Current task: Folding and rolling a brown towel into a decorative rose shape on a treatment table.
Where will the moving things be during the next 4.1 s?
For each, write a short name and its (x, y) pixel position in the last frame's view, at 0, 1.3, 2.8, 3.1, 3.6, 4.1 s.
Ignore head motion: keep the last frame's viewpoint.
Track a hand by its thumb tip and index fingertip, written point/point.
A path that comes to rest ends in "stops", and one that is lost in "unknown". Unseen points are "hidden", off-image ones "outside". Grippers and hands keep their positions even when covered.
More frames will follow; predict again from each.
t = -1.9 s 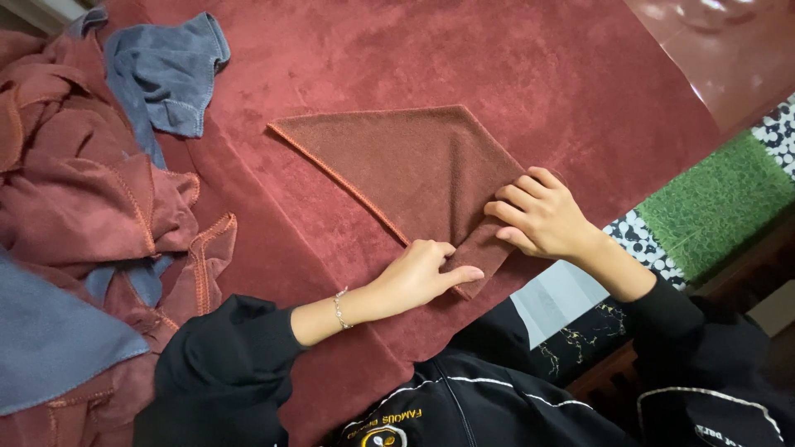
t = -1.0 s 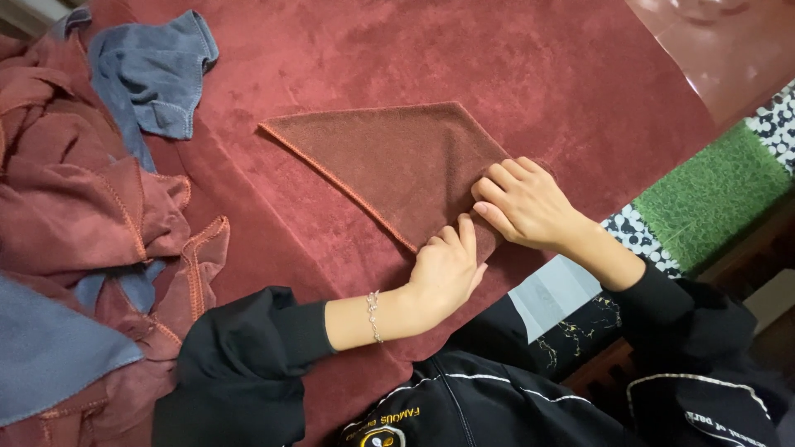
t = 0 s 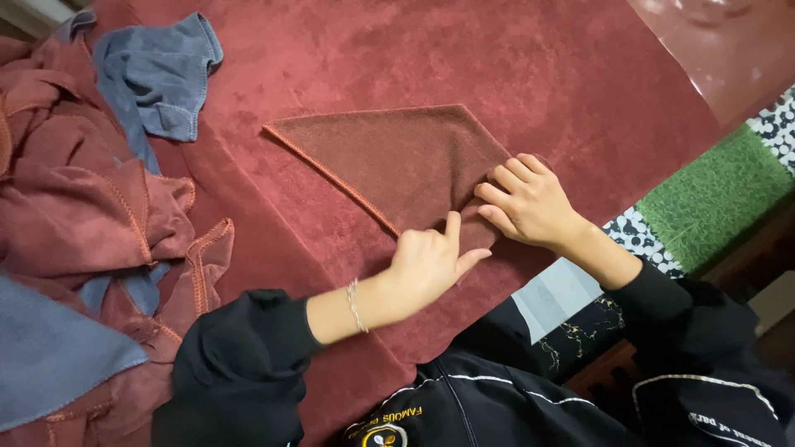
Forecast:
left hand: (485, 258)/(448, 216) (465, 253)/(436, 218) (458, 269)/(421, 223) (470, 255)/(424, 226) (456, 252)/(417, 217) (452, 240)/(409, 216)
right hand: (478, 212)/(486, 195) (469, 239)/(464, 191) (457, 252)/(464, 183) (458, 254)/(466, 185) (457, 242)/(462, 175) (454, 240)/(457, 169)

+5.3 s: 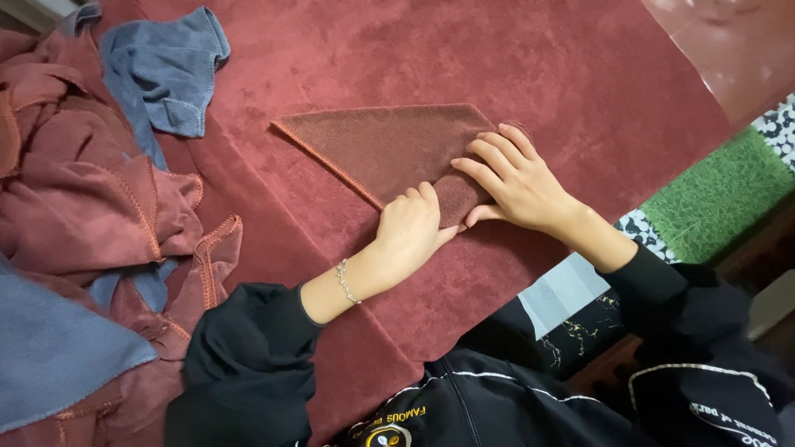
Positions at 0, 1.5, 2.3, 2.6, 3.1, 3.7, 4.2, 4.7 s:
brown towel with orange stitching: (420, 163) (413, 157) (415, 161) (411, 161) (409, 158) (403, 156) (399, 156) (397, 153)
left hand: (456, 235)/(426, 204) (447, 218)/(420, 163) (304, 121)/(258, 110) (299, 119)/(280, 123) (289, 108)/(279, 115) stops
right hand: (463, 230)/(459, 161) (447, 232)/(437, 149) (456, 202)/(441, 149) (456, 206)/(442, 149) (448, 209)/(434, 144) (442, 211)/(441, 142) (434, 205)/(437, 138) (430, 202)/(431, 133)

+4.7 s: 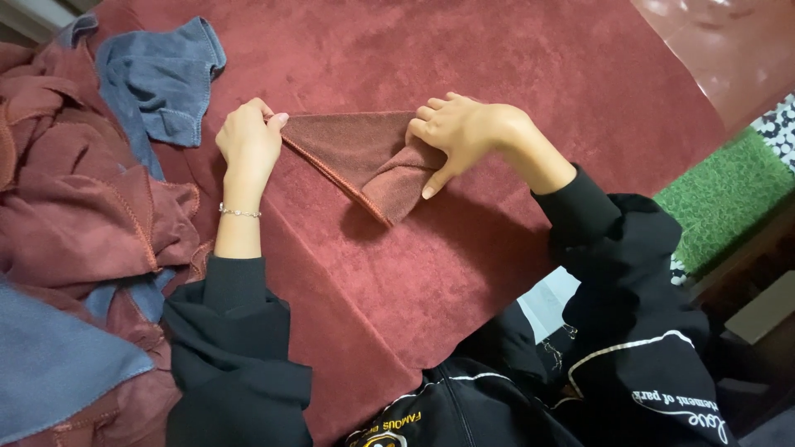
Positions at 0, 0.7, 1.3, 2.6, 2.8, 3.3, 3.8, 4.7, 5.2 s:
brown towel with orange stitching: (393, 160) (394, 152) (399, 150) (400, 147) (402, 146) (404, 146) (398, 147) (391, 140) (393, 138)
left hand: (283, 117)/(271, 124) (433, 216)/(392, 157) (416, 211)/(388, 167) (416, 196)/(384, 136) (421, 209)/(387, 138) (406, 195)/(386, 138) (403, 190)/(382, 138) (409, 182)/(372, 138) (411, 192)/(371, 126)
right hand: (426, 210)/(427, 141) (423, 209)/(420, 141) (424, 209)/(411, 143) (428, 203)/(411, 134) (426, 200)/(409, 133) (423, 199)/(406, 129) (414, 191)/(401, 126) (415, 182)/(397, 121) (409, 182)/(392, 119)

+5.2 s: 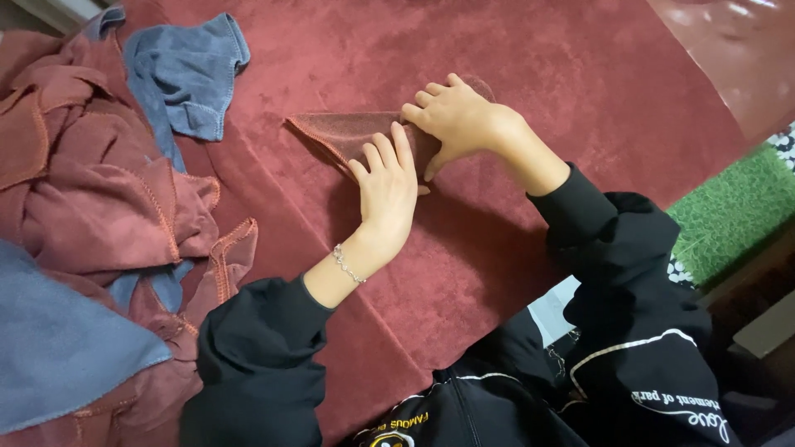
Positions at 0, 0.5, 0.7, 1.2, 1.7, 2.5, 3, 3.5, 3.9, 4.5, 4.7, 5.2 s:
brown towel with orange stitching: (412, 138) (414, 137) (415, 140) (428, 165) (434, 178) (428, 170) (416, 167) (411, 162) (412, 154) (406, 146) (403, 143) (403, 134)
left hand: (427, 192)/(392, 125) (413, 180)/(392, 126) (415, 179)/(391, 124) (415, 202)/(406, 149) (420, 223)/(414, 165) (422, 212)/(403, 174) (351, 138)/(329, 121) (334, 128)/(321, 131) (333, 127)/(321, 129) (334, 126)/(321, 125) (377, 119)/(357, 101) (408, 185)/(380, 148)
right hand: (427, 182)/(412, 119) (420, 185)/(415, 116) (418, 177)/(406, 111) (443, 200)/(426, 139) (459, 216)/(441, 152) (434, 215)/(421, 150) (428, 211)/(419, 150) (422, 210)/(419, 142) (419, 203)/(408, 138) (413, 187)/(399, 128) (412, 179)/(390, 124) (410, 181)/(395, 128)

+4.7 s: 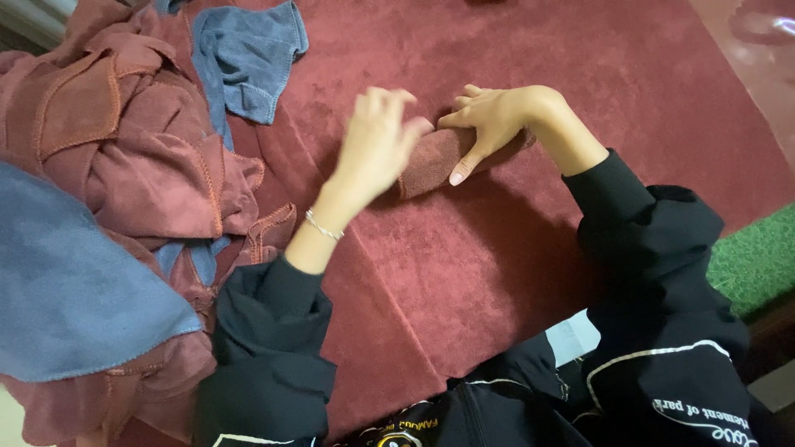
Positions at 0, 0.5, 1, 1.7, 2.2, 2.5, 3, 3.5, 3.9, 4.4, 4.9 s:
brown towel with orange stitching: (450, 149) (449, 140) (444, 139) (441, 128) (433, 116) (433, 107) (429, 97) (420, 88) (437, 108) (481, 181) (426, 152)
left hand: (428, 123)/(411, 102) (444, 191)/(423, 151) (439, 183)/(418, 142) (431, 158)/(420, 119) (439, 164)/(407, 101) (438, 161)/(402, 95) (406, 152)/(393, 84) (392, 141)/(374, 68) (423, 131)/(412, 70) (504, 237)/(502, 144) (428, 118)/(450, 94)
right hand: (456, 185)/(437, 129) (453, 187)/(442, 133) (441, 196)/(434, 119) (431, 163)/(436, 114) (431, 167)/(435, 96) (425, 151)/(411, 92) (417, 163)/(393, 84) (391, 143)/(387, 76) (420, 143)/(411, 62) (468, 203)/(450, 125) (493, 194)/(454, 120)

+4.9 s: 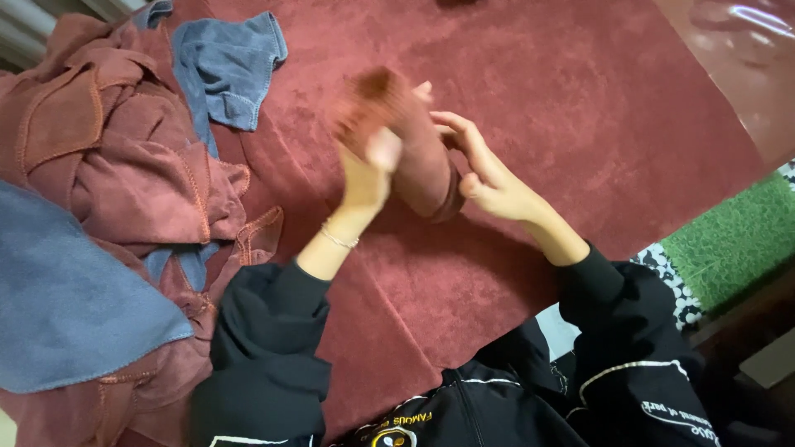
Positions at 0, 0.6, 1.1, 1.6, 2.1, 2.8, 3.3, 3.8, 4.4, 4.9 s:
brown towel with orange stitching: (405, 147) (388, 146) (384, 145) (384, 146) (385, 146) (382, 145) (380, 146) (378, 142) (472, 190) (507, 225)
left hand: (404, 114)/(424, 90) (337, 87)/(394, 98) (354, 95)/(386, 81) (345, 83)/(379, 96) (339, 96)/(389, 100) (331, 84)/(365, 99) (334, 89)/(365, 103) (333, 67)/(355, 91) (495, 224)/(489, 148) (501, 279)/(519, 182)
right hand: (470, 181)/(431, 115) (436, 227)/(436, 166) (428, 217)/(435, 178) (431, 216)/(435, 165) (421, 221)/(432, 183) (447, 183)/(447, 182) (450, 184)/(445, 185) (445, 193)/(446, 191) (507, 210)/(519, 157) (534, 242)/(532, 250)

